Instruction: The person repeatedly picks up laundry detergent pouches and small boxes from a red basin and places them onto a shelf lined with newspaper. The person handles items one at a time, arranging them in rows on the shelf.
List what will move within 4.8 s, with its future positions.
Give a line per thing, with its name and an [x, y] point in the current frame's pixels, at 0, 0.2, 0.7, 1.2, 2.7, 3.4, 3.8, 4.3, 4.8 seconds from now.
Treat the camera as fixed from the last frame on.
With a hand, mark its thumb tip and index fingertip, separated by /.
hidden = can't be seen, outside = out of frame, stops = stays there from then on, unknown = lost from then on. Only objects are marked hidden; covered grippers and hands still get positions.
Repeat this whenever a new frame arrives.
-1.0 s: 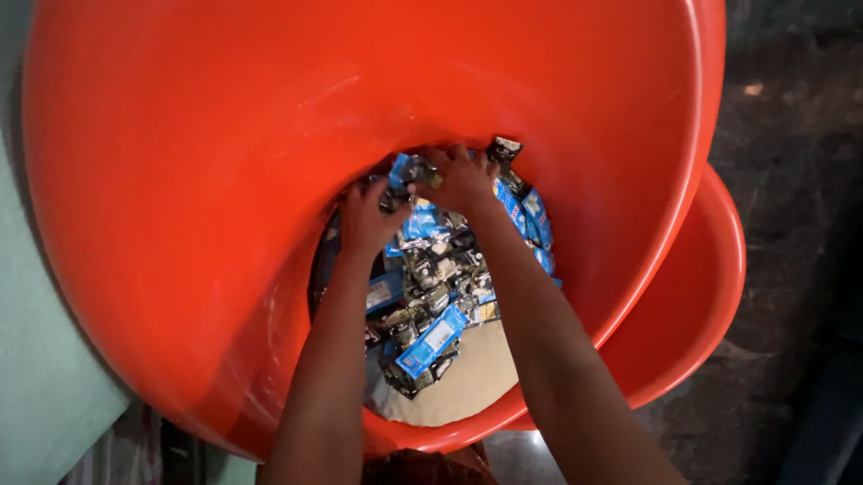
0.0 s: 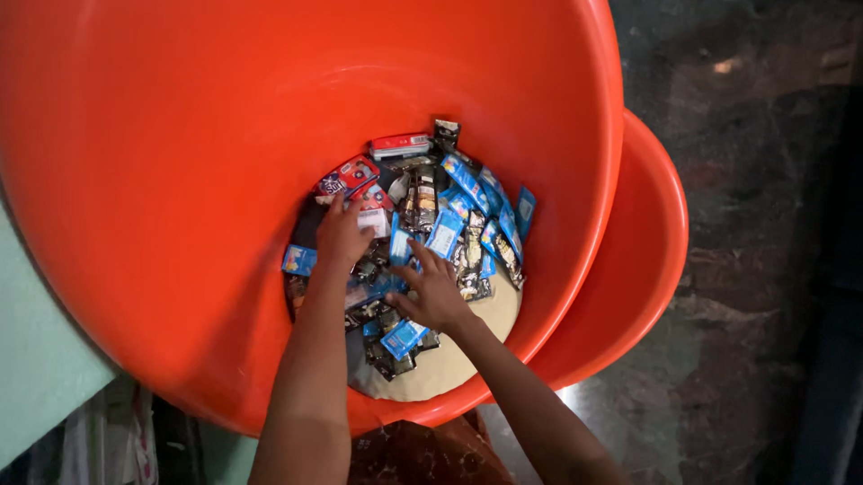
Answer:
red detergent bar packet: [374, 221] [365, 246] [360, 320] outside outside outside outside outside outside
left hand: [373, 230]/[361, 198] [370, 265]/[353, 234] [366, 342]/[334, 304] outside outside outside outside outside outside/[148, 466]
right hand: [391, 299]/[395, 271] [389, 291]/[393, 267] [373, 315]/[357, 290] outside outside outside outside outside [242, 403]/[236, 381]

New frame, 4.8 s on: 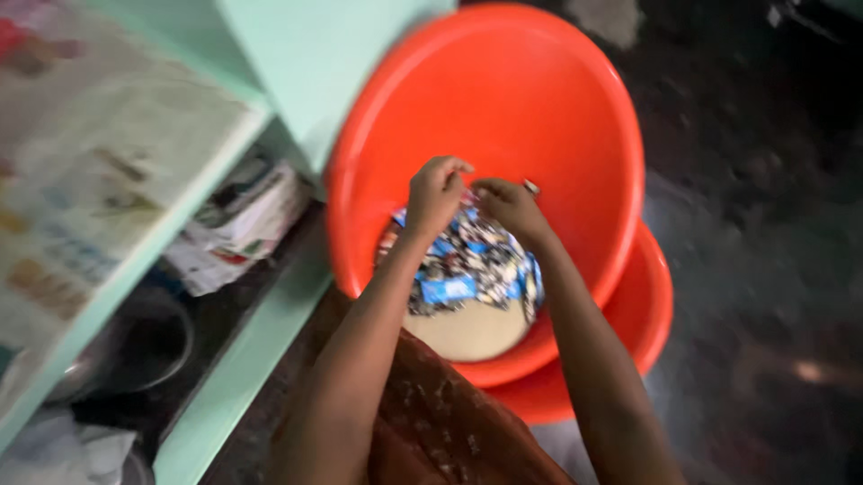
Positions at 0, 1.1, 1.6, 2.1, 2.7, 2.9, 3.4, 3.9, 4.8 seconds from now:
red detergent bar packet: hidden [472, 164] [471, 183] [521, 168] [414, 204] [312, 148] [99, 30] [42, 13] [53, 14]
left hand: [456, 174]/[463, 169] [452, 178]/[454, 160] [455, 207]/[450, 205] [513, 191]/[512, 184] [385, 172]/[389, 165] [275, 158]/[271, 140] [89, 88]/[10, 51] [107, 86]/[58, 59] [115, 82]/[105, 70]
right hand: [486, 194]/[479, 189] [473, 184]/[477, 178] [479, 190]/[492, 187] [518, 178]/[514, 174] [415, 166]/[405, 172] [369, 144]/[351, 122] [127, 20]/[154, 12] [100, 15]/outside [184, 95]/[139, 46]

